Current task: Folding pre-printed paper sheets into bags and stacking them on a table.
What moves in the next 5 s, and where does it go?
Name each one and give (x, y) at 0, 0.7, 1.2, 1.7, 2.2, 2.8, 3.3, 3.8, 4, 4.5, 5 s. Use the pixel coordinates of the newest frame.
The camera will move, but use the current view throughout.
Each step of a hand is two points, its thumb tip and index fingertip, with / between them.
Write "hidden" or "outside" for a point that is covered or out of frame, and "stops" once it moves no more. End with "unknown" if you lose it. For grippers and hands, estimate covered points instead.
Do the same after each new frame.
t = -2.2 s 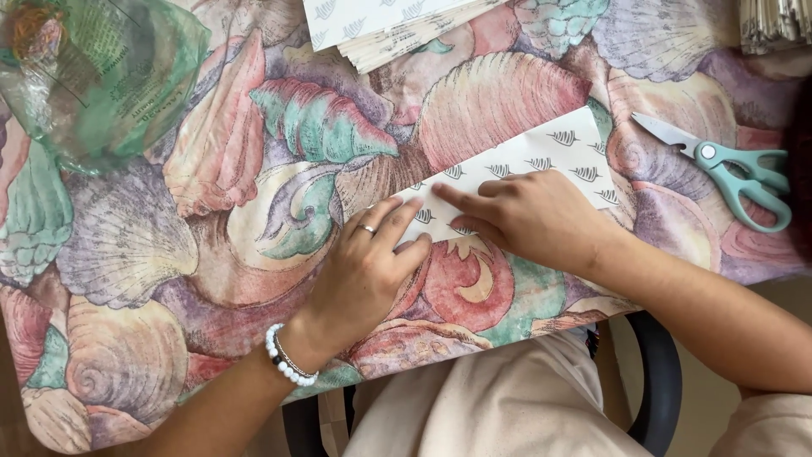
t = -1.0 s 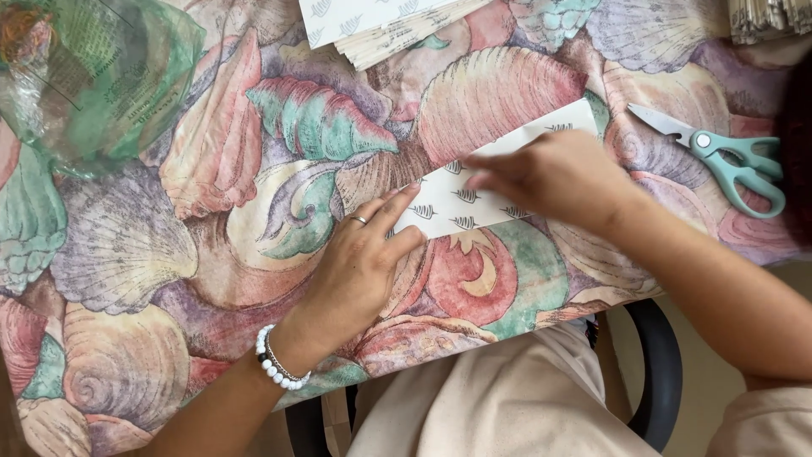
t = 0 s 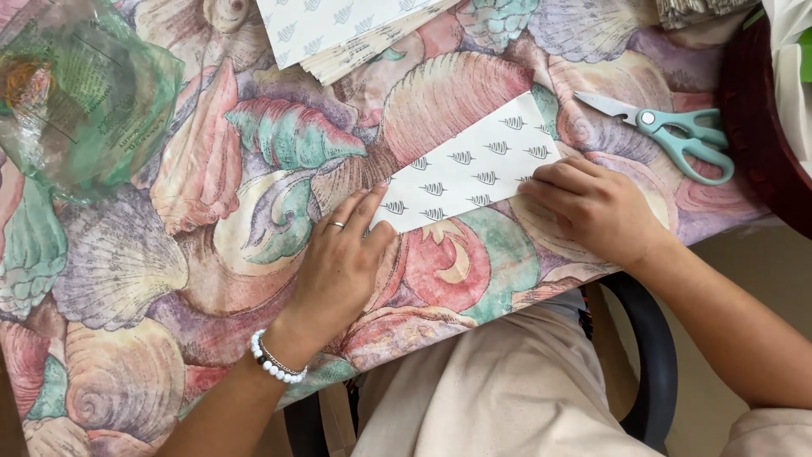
folded white leaf-print paper bag: (463, 170) (451, 187) (459, 181) (456, 185) (456, 160) outside outside stops
white leaf-print paper sheet with logo: (336, 19) (336, 19) (336, 19) (336, 19) (336, 19) (336, 19) (336, 19) outside outside outside outside
left hand: (375, 241)/(383, 243) (375, 241)/(383, 213) (352, 252)/(349, 198) (376, 257)/(358, 203) (380, 265)/(361, 203) (378, 258)/(335, 192) (345, 192)/(302, 100) (271, 15)/outside (338, 63)/(307, 35) (327, 16)/(328, 47) (326, 35)/(314, 13)
right hand: (543, 188)/(527, 191) (425, 184)/(417, 167) (516, 105)/(577, 134) (457, 144)/(464, 143) (499, 101)/(487, 92) outside outside (373, 8)/outside outside (356, 28)/(350, 17) outside

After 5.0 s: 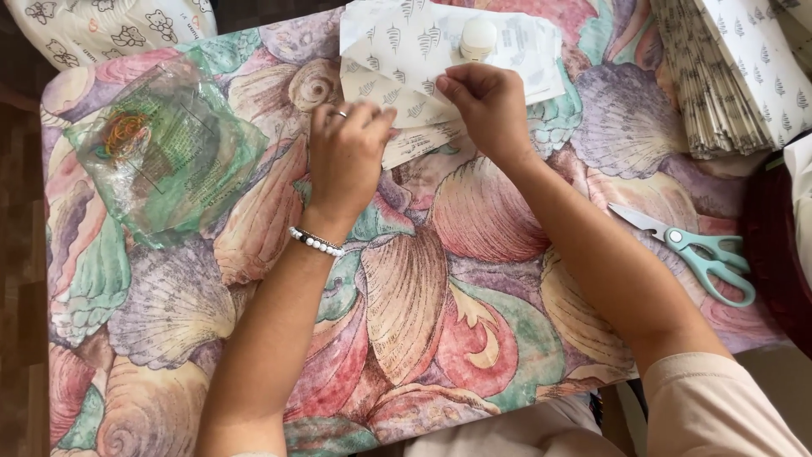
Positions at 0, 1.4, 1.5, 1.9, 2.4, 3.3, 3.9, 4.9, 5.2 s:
white leaf-print paper sheet with logo: (438, 53) (390, 129) (375, 123) (309, 144) (395, 198) (425, 204) (422, 196) (398, 212) (412, 273)
left hand: (395, 131)/(388, 115) (336, 103)/(333, 88) (317, 97)/(315, 83) (235, 141)/(234, 114) (302, 188)/(298, 161) (315, 209)/(321, 199) (323, 211)/(320, 189) (329, 216)/(331, 216) (346, 269)/(359, 227)
right hand: (437, 83)/(437, 82) (447, 81)/(445, 65) (449, 64)/(445, 52) (432, 126)/outside (496, 172)/(513, 98) (486, 205)/(515, 132) (498, 199)/(522, 124) (435, 142)/(436, 141) (461, 167)/(458, 175)

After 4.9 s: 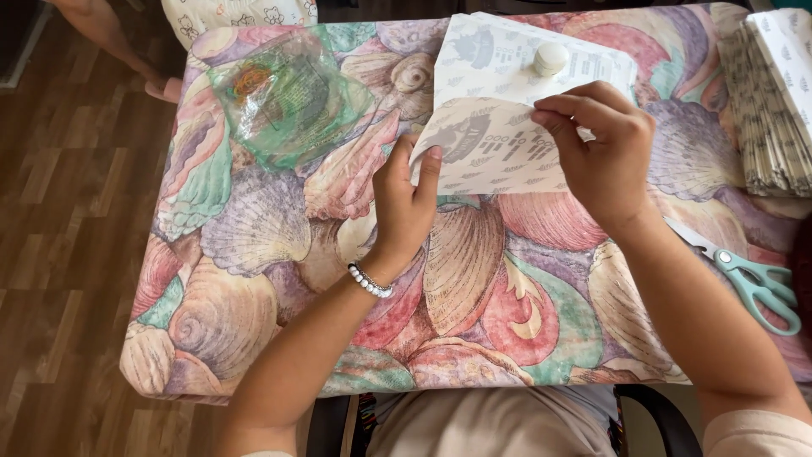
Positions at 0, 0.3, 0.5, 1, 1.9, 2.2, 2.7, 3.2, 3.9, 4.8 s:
white leaf-print paper sheet with logo: (501, 150) (510, 194) (531, 265) (506, 262) (495, 191) (494, 186) (502, 194) (511, 259) stops
left hand: (437, 149)/(434, 154) (453, 184)/(457, 165) (448, 206)/(435, 177) (433, 189)/(441, 189) (448, 150)/(446, 141) (458, 162)/(456, 152) (453, 178)/(458, 167) (478, 223)/(485, 217) (447, 181)/(456, 177) (453, 179)/(457, 184)
right hand: (537, 107)/(538, 105) (560, 124)/(556, 131) (533, 176)/(527, 179) (497, 195)/(497, 194) (551, 192)/(551, 116) (563, 188)/(563, 135) (543, 160)/(538, 151) (561, 196)/(555, 193) (517, 191)/(514, 188) (526, 201)/(517, 198)

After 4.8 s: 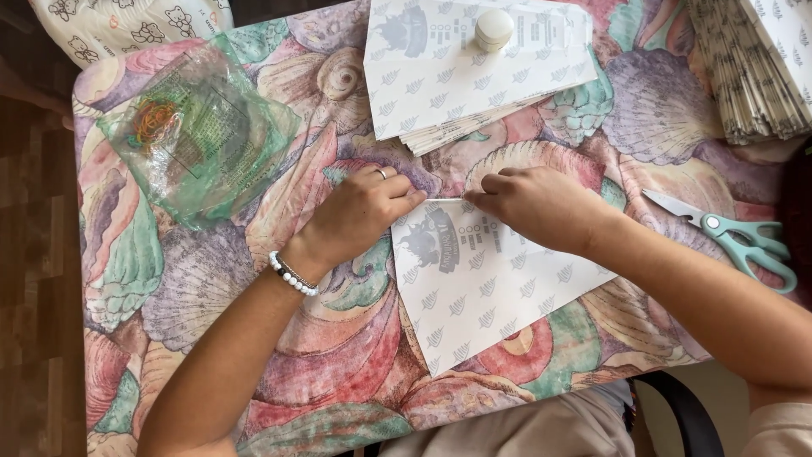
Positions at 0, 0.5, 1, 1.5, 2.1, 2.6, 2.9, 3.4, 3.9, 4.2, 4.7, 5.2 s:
left hand: (411, 199)/(417, 202) (415, 204)/(417, 208) (412, 205)/(417, 208) (399, 213)/(432, 192) (431, 229)/(454, 201) (433, 231)/(463, 197) (432, 234)/(464, 202) (432, 232)/(464, 205) (446, 227)/(475, 209) (454, 230)/(473, 208) (463, 236)/(493, 204) (464, 238)/(500, 199)
right hand: (496, 206)/(486, 203) (491, 209)/(472, 206) (490, 209)/(470, 209) (496, 209)/(471, 210) (565, 189)/(555, 205) (570, 209)/(556, 210) (563, 211)/(546, 210) (564, 216)/(523, 211) (561, 218)/(508, 206) (562, 214)/(565, 216) (580, 209)/(588, 219) (580, 212)/(572, 212)

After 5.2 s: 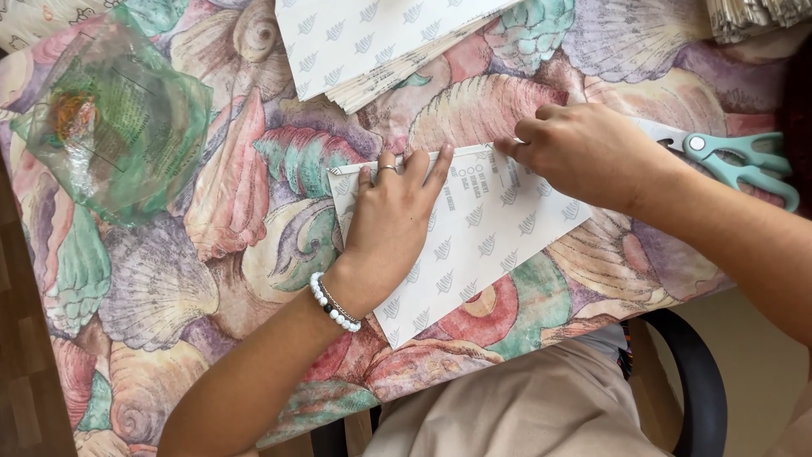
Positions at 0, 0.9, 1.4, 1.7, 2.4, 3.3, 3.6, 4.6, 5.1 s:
white leaf-print paper sheet with logo: (457, 228) (444, 234) (457, 231) (450, 225) (462, 229) (410, 130) (526, 221) (483, 223) (493, 231)
left hand: (413, 199)/(445, 150) (389, 196)/(409, 162) (384, 196)/(395, 156) (461, 182)/(467, 134) (447, 172)/(452, 164) (348, 224)/(353, 168) (272, 298)/(286, 185) (364, 248)/(366, 238) (389, 297)/(389, 289)
right hand: (536, 153)/(527, 155) (472, 175)/(467, 161) (594, 135)/(570, 136) (632, 119)/(600, 103) (590, 132)/(606, 70) (455, 148)/(463, 92) (482, 177)/(424, 117) (429, 353)/(416, 309) (429, 354)/(422, 313)

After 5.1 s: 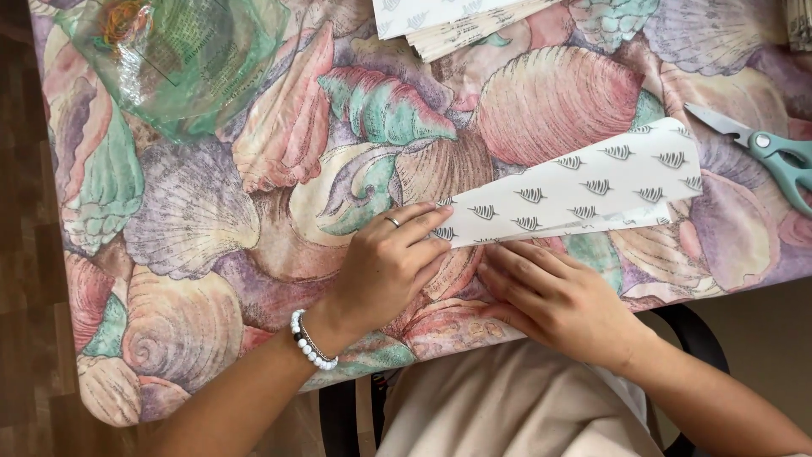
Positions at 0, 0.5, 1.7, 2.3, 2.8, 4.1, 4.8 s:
left hand: (447, 249)/(448, 242) (443, 249)/(442, 244) (458, 260)/(466, 252) (449, 251)/(460, 250) (441, 243)/(462, 241) (454, 250)/(475, 237) (449, 252)/(495, 237)
right hand: (482, 310)/(482, 267) (503, 248)/(481, 235) (539, 244)/(533, 236) (572, 239)/(567, 236) (590, 236)/(573, 229) (620, 234)/(597, 226) (578, 236)/(556, 232)

